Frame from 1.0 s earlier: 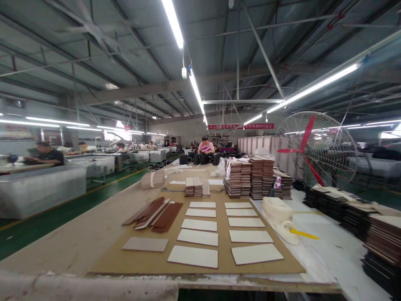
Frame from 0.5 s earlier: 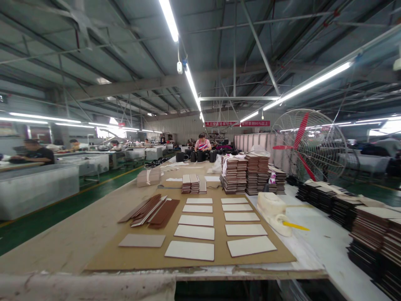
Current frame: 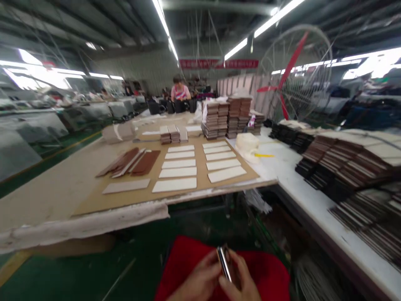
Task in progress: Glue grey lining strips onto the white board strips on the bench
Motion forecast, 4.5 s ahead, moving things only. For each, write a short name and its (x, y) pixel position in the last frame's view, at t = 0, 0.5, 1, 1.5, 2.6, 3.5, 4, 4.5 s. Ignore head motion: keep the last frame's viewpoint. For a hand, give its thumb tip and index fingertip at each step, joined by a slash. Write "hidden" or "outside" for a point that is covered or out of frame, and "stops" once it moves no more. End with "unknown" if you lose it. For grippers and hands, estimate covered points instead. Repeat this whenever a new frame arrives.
small gold device with a black ring: (224, 264) (222, 267) (210, 261) (209, 264) (217, 266) (220, 261) (220, 262) (228, 259)
left hand: (214, 251)/(220, 241) (217, 270)/(223, 257) (200, 248)/(213, 245) (200, 250)/(216, 248) (214, 252)/(224, 254) (206, 269)/(212, 264) (208, 269)/(209, 272) (191, 254)/(195, 255)
right hand: (226, 278)/(226, 252) (220, 283)/(226, 253) (236, 271)/(231, 261) (236, 271)/(230, 261) (217, 288)/(214, 249) (228, 280)/(209, 262) (226, 278)/(208, 266) (235, 277)/(217, 257)

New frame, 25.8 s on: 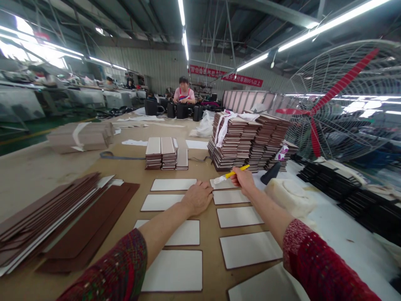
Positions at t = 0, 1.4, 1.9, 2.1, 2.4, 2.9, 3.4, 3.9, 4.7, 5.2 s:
yellow-handled glue brush: (231, 174) (245, 172) (251, 167) (250, 169) (248, 171) (240, 185) (235, 186) (234, 186) (256, 184) (260, 183)
left hand: (214, 194)/(212, 193) (215, 195)/(213, 193) (214, 195)/(214, 193) (215, 195)/(213, 193) (214, 194)/(213, 192) (206, 206)/(214, 204) (207, 208)/(214, 206) stops
right hand: (233, 166)/(232, 172) (242, 165)/(246, 172) (246, 163)/(251, 168) unknown

